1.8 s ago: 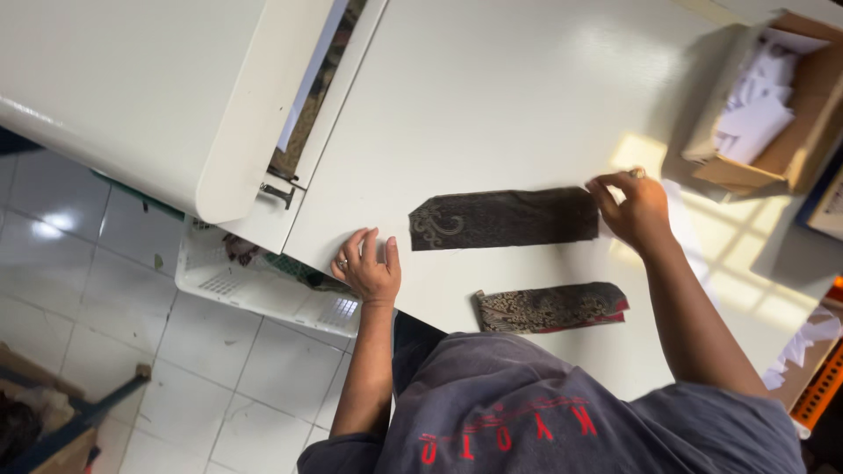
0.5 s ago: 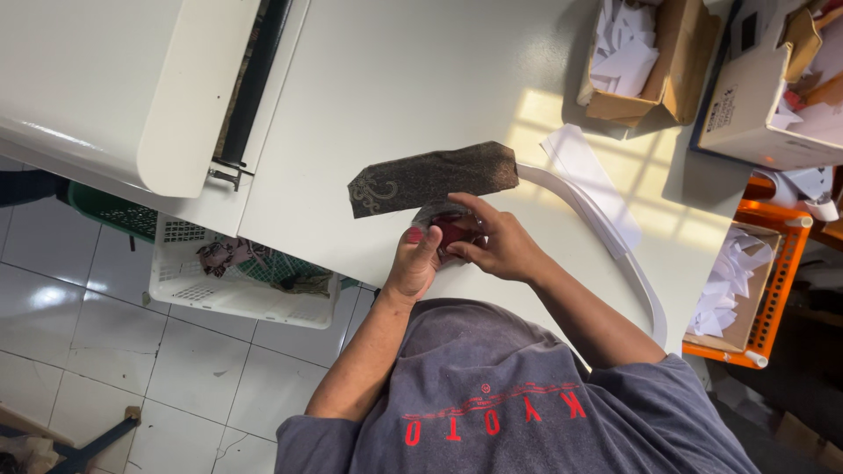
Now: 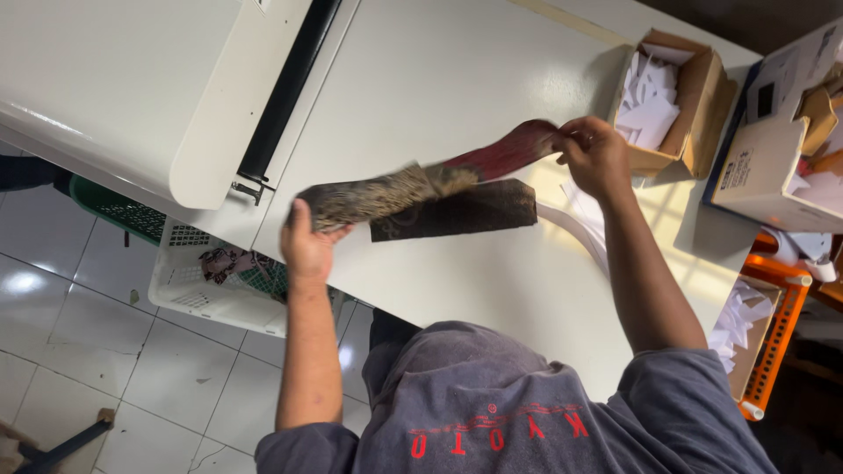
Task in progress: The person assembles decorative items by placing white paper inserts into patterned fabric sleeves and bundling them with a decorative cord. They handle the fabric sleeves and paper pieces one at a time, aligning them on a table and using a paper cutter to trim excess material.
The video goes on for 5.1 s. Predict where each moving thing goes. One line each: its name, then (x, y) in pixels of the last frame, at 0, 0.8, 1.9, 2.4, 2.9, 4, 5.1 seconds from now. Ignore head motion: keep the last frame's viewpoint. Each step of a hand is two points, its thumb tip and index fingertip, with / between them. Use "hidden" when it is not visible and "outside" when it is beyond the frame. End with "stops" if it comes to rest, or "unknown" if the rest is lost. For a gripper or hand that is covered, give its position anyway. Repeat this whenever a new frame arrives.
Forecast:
long red and brown patterned fabric strip: (428, 182) (415, 133) (425, 146) stops
long narrow white paper strip: (590, 241) (590, 241) (590, 241) (655, 351) (606, 371) (468, 206) (425, 124)
left hand: (299, 198)/(323, 190) (368, 181)/(329, 160) (573, 236)/(581, 217) (634, 264)/(625, 238) (607, 302)/(608, 302) (379, 271)/(370, 271) (312, 168)/(305, 173)
right hand: (557, 140)/(557, 134) (474, 133)/(498, 96) unknown

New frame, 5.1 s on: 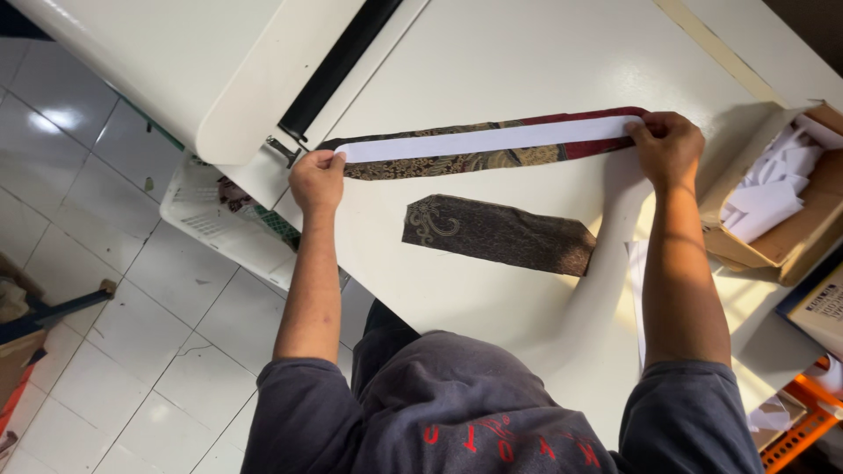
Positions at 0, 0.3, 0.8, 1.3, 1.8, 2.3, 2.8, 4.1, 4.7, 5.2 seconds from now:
long red and brown patterned fabric strip: (485, 157) (485, 157) (485, 157) (478, 154) (468, 100) (407, 21) outside (379, 160) (379, 160) hidden
short dark patterned fabric piece: (498, 234) (498, 234) (498, 234) (498, 234) (498, 234) (498, 234) (498, 234) (483, 246) (465, 266) (471, 281)
long narrow white paper strip: (485, 140) (482, 140) (475, 142) (479, 141) (477, 89) (419, 16) (354, 2) hidden hidden hidden
left hand: (343, 150)/(334, 152) (342, 153)/(332, 156) (339, 157)/(329, 160) (344, 201)/(337, 202) (342, 195)/(335, 192) (337, 190)/(328, 183) (333, 189)/(326, 184) (421, 258)/(407, 241) (392, 276)/(381, 267) (404, 294)/(400, 287)
right hand: (628, 116)/(643, 111) (630, 115)/(645, 111) (631, 117)/(645, 118) (487, 196)/(512, 157) (466, 140)/(489, 93) (411, 64)/(421, 18) (359, 27)/outside (534, 323)/(548, 300) (506, 323)/(524, 292) (495, 338)/(513, 307)

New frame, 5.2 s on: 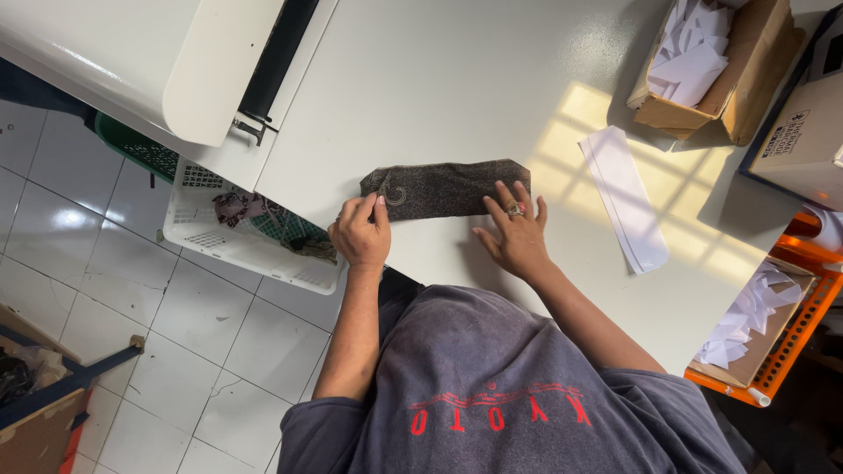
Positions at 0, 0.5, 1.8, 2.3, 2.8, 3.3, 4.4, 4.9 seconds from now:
short dark patterned fabric piece: (445, 190) (438, 217) (466, 221) stops
short white paper insert: (624, 200) (624, 200) (591, 214) (615, 202) (631, 199) (509, 219) (444, 162) (444, 162)
left hand: (379, 200)/(375, 196) (408, 222)/(420, 208) (415, 212)/(392, 177) (410, 223)/(386, 190) (433, 231)/(411, 197) (461, 247)/(459, 240) (379, 160)/(372, 160) (380, 164)/(372, 164)
right hand: (477, 232)/(488, 199) (463, 215)/(457, 201) (574, 192)/(601, 172) (616, 188)/(628, 171) (645, 186)/(655, 166) (587, 183)/(557, 173) (510, 162)/(521, 156) (511, 162)/(521, 159)

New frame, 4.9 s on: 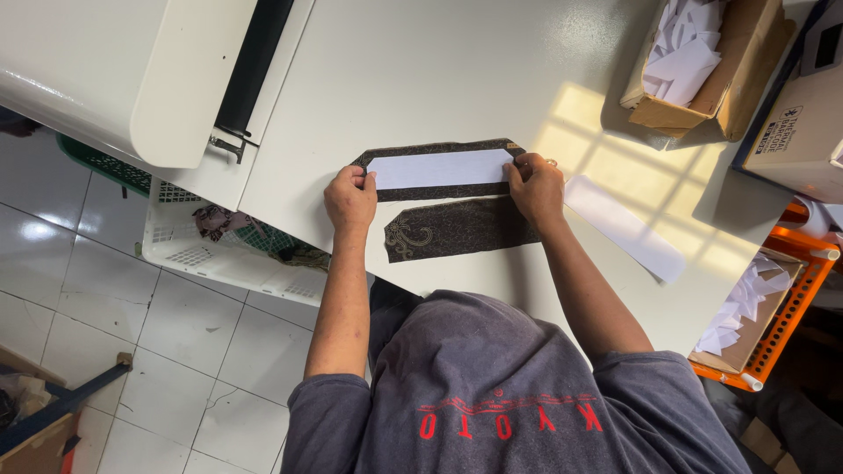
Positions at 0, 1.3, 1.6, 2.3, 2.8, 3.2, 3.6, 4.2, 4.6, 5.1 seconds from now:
short dark patterned fabric piece: (465, 228) (465, 228) (465, 228) (465, 228) (465, 228) (465, 228) (478, 234) (466, 171) (443, 67) (421, 61)
short dark patterned fabric piece: (439, 170) (439, 170) (439, 170) (439, 170) (439, 170) (439, 170) (439, 170) (412, 130) (375, 21) (365, 0)
short white paper insert: (439, 169) (446, 182) (446, 182) (446, 182) (446, 182) (446, 182) (446, 182) (413, 127) (370, 13) outside
short white paper insert: (623, 228) (589, 317) (517, 282) (475, 236) (479, 235) (481, 235) (480, 235) (465, 169) (441, 62) (420, 54)
left hand: (371, 174)/(363, 174) (480, 264)/(499, 253) (471, 282)/(462, 267) (413, 243)/(401, 239) (416, 245)/(402, 244) (416, 245)/(401, 245) (410, 243)/(397, 242) (339, 200)/(336, 212) (335, 192)/(334, 203) (335, 191)/(334, 202)
right hand: (508, 167)/(518, 163) (575, 288)/(567, 285) (572, 265)/(541, 260) (542, 226)/(545, 223) (546, 227)/(551, 221) (548, 227)/(554, 220) (528, 236)/(534, 220) (415, 185)/(425, 137) (390, 85)/(401, 29) (387, 112)/(396, 72)

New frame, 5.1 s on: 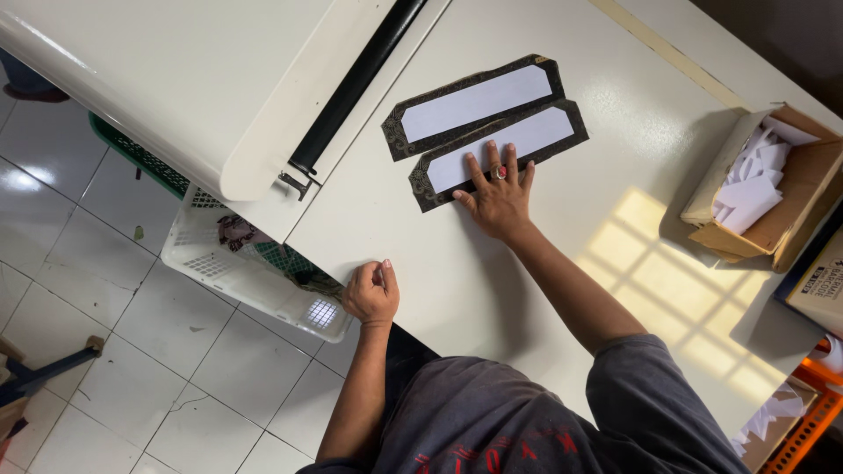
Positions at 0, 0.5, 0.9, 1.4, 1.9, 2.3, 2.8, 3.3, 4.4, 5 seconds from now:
short dark patterned fabric piece: (498, 154) (472, 92) (441, 53) (433, 45) (421, 31) (414, 28) (405, 19) (402, 23) hidden hidden
short dark patterned fabric piece: (473, 107) (434, 46) (401, 5) outside outside outside hidden hidden hidden hidden
short white paper insert: (476, 104) (433, 37) outside outside outside outside hidden hidden hidden hidden
short white paper insert: (501, 150) (472, 89) (438, 49) (432, 42) (418, 28) (413, 25) (404, 15) (399, 17) hidden hidden
left hand: (385, 260)/(381, 269) (382, 256)/(378, 264) (379, 253)/(376, 261) (379, 253)/(375, 260) (378, 250)/(377, 260) (379, 249)/(378, 259) (379, 249)/(377, 259) (377, 256)/(374, 264) (478, 329)/(468, 325) outside
right hand: (453, 195)/(468, 156) (435, 139)/(440, 102) (407, 101)/(409, 67) (413, 104)/(424, 67) (400, 90)/(412, 52) (396, 86)/(410, 46) (385, 80)/(401, 42) (431, 138)/(444, 95) outside outside

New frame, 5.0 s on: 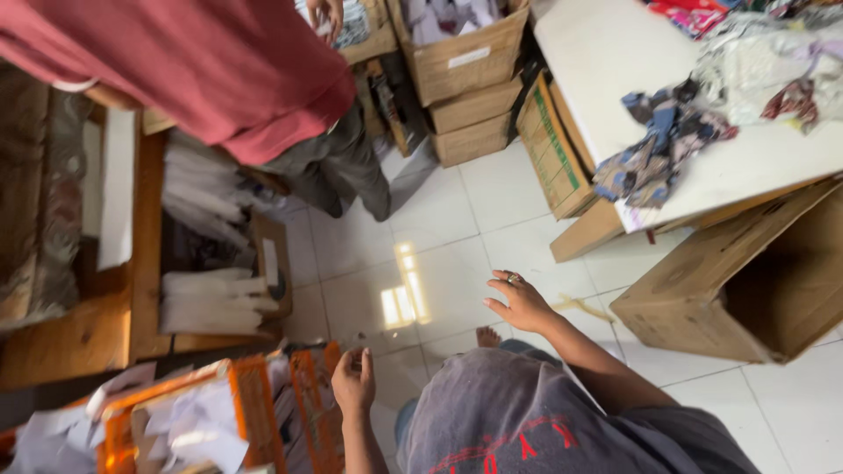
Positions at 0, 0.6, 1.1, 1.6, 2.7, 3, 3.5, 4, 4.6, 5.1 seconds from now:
left hand: (365, 351)/(359, 350) (379, 265)/(382, 281) (334, 174)/(337, 188) (402, 128)/(405, 150) (409, 103)/(410, 127) (407, 105)/(408, 128) (420, 164)/(423, 183) (513, 304)/(532, 300) (486, 396)/(494, 373) outside
right hand: (487, 301)/(489, 282) (471, 163)/(476, 152) (476, 9)/(483, 7) outside outside outside (428, 17)/(416, 25) (436, 188)/(422, 206) (322, 445)/(313, 456) outside

